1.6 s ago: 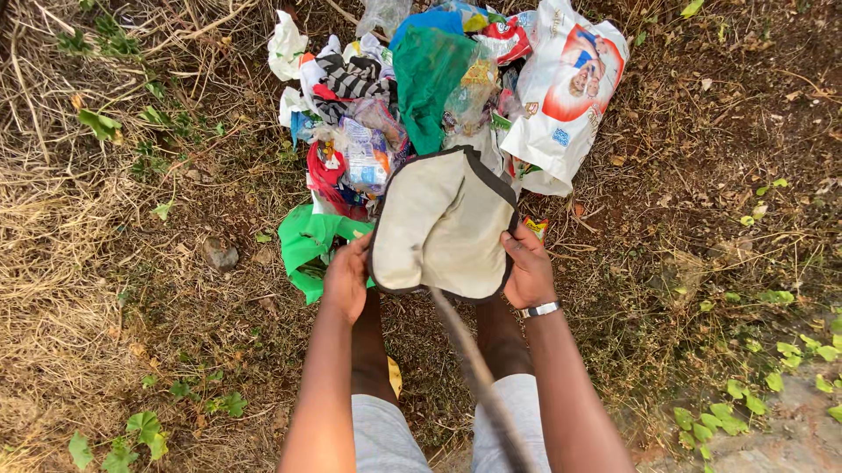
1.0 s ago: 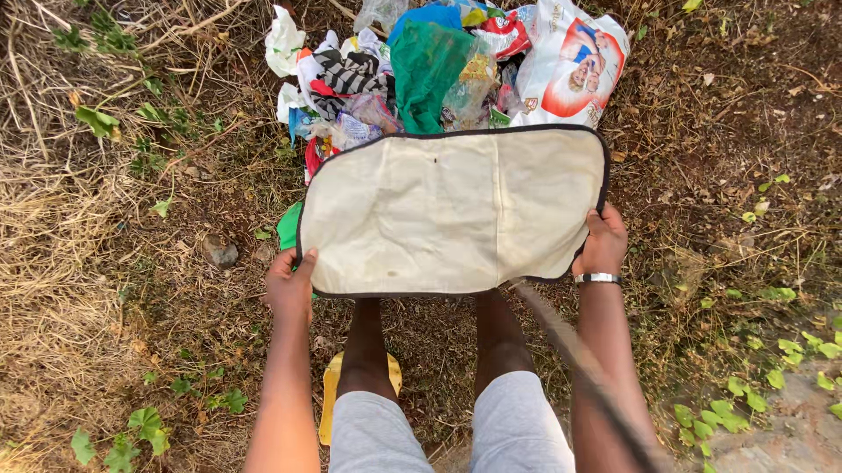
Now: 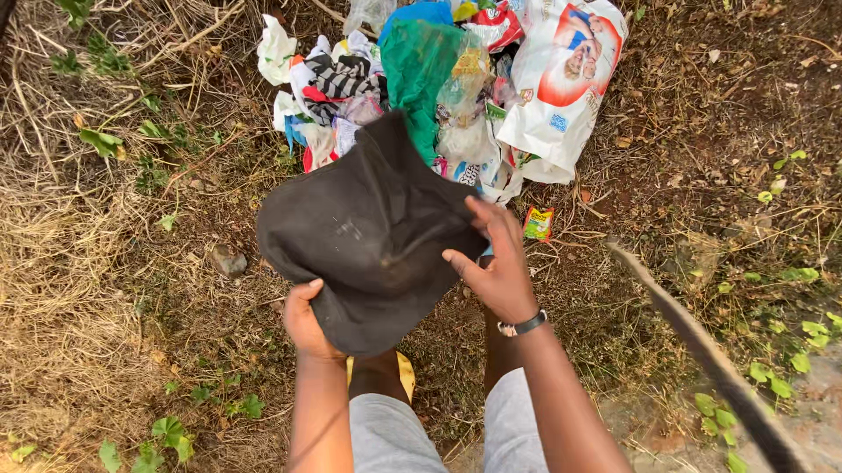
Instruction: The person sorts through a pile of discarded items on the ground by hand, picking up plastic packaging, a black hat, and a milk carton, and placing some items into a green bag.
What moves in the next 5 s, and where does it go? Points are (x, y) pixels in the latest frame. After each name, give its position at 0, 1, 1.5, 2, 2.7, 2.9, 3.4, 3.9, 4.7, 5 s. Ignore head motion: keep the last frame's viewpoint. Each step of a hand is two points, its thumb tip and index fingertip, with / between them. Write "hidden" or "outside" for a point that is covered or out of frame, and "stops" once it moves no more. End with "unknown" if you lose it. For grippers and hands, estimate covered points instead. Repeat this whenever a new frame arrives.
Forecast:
black and cream fabric hat: (372, 236) (431, 215) (405, 236) (432, 218) (492, 48) (463, 70) (482, 75) (447, 101) stops
left hand: (310, 284)/(329, 246) (342, 280)/(327, 264) (356, 238)/(333, 239) (393, 259)/(398, 245) (315, 284)/(284, 265) (292, 268)/(269, 240) (264, 244)/(256, 249) (275, 266)/(269, 253) (298, 251)/(290, 246) (294, 257)/(286, 247)
right hand: (453, 250)/(473, 205) (473, 242)/(470, 229) (437, 297)/(437, 286) (462, 262)/(473, 229) (501, 98)/(489, 80) (472, 119)/(460, 100) (464, 136)/(470, 93) (353, 264)/(331, 262) (366, 273)/(370, 259) (378, 277)/(375, 271)

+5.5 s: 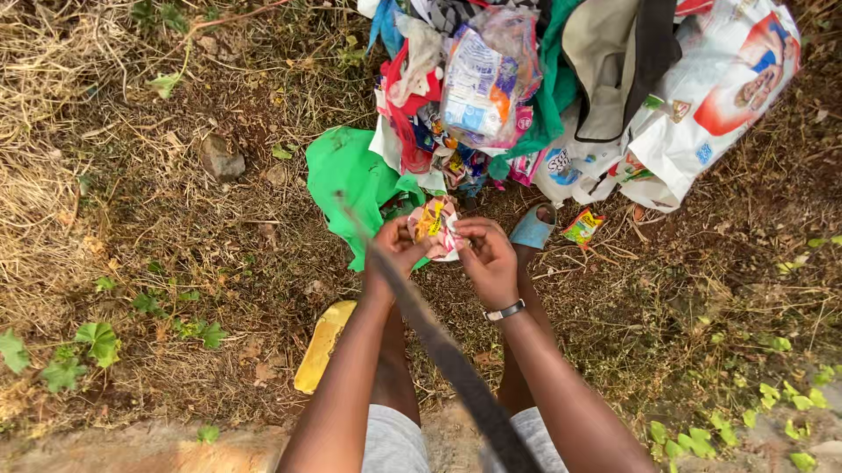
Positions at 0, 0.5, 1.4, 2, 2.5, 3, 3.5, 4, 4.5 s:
bright green bag: (358, 191) (358, 191) (376, 194) (384, 191) (400, 191) (393, 186) (392, 193) stops
pink and yellow wrapper: (435, 227) (478, 228) (588, 54) (598, 95) stops
small white and green packaging scrap: hidden hidden hidden hidden hidden hidden (435, 254) (450, 242) (480, 229)
left hand: (433, 239)/(416, 215) (446, 233)/(451, 226) (445, 280)/(437, 250) (447, 308)/(447, 288) (441, 299)/(445, 285) (440, 290)/(437, 278) (431, 265)/(430, 233) (449, 258)/(438, 237) (470, 247)/(481, 221)
right hand: (462, 246)/(457, 231) (501, 227)/(498, 224) (590, 98)/(596, 59) (414, 225)/(426, 216) (424, 219)/(433, 214) (416, 224)/(422, 221) (449, 263)/(449, 256) (506, 238)/(507, 226) (473, 242)/(473, 233)

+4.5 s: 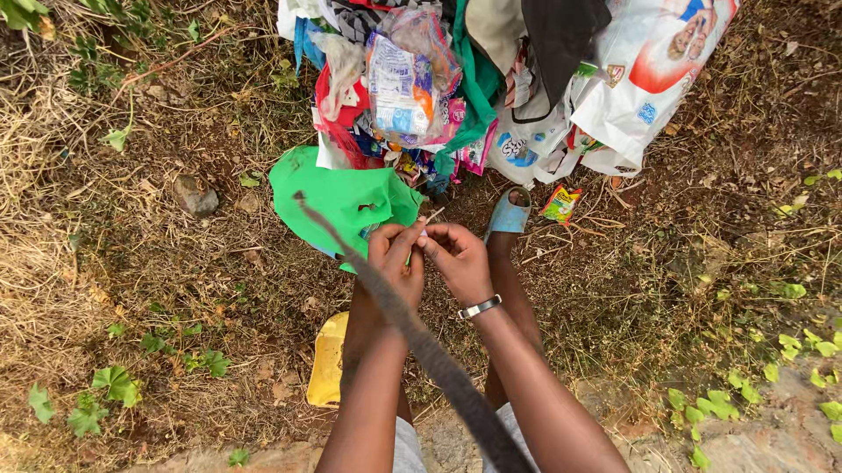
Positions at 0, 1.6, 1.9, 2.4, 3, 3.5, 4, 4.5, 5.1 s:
bright green bag: (342, 204) (351, 213) (353, 215) (337, 207) (314, 198) (299, 231) stops
white and green milk pouch: hidden (376, 225) (376, 225) (376, 225) (380, 239) (384, 255) (416, 304) (441, 349) (432, 331)
left hand: (415, 249)/(418, 222) (360, 245)/(360, 223) (347, 238)/(349, 208) (322, 235)/(321, 191) (309, 234)/(287, 200) (378, 318)/(325, 258) (392, 372)/(377, 334) (417, 404)/(400, 381) (387, 372)/(399, 343)
right hand: (423, 242)/(423, 233) (458, 228)/(453, 224) (413, 264)/(407, 254) (393, 262)/(384, 253) (377, 231)/(378, 224) (403, 285)/(402, 258) (442, 329)/(436, 291) (458, 405)/(506, 371) (480, 360)/(493, 344)

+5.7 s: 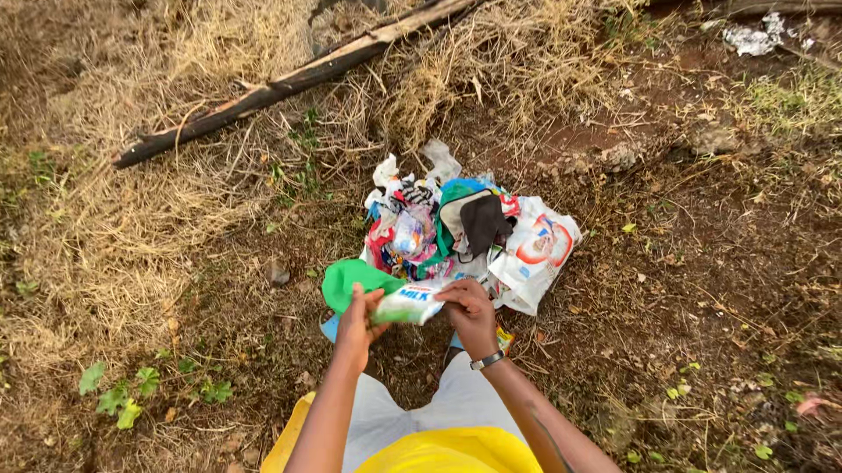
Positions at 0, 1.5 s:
white and green milk pouch: (412, 302) (427, 289)
left hand: (359, 292)/(384, 294) (397, 296)/(399, 296)

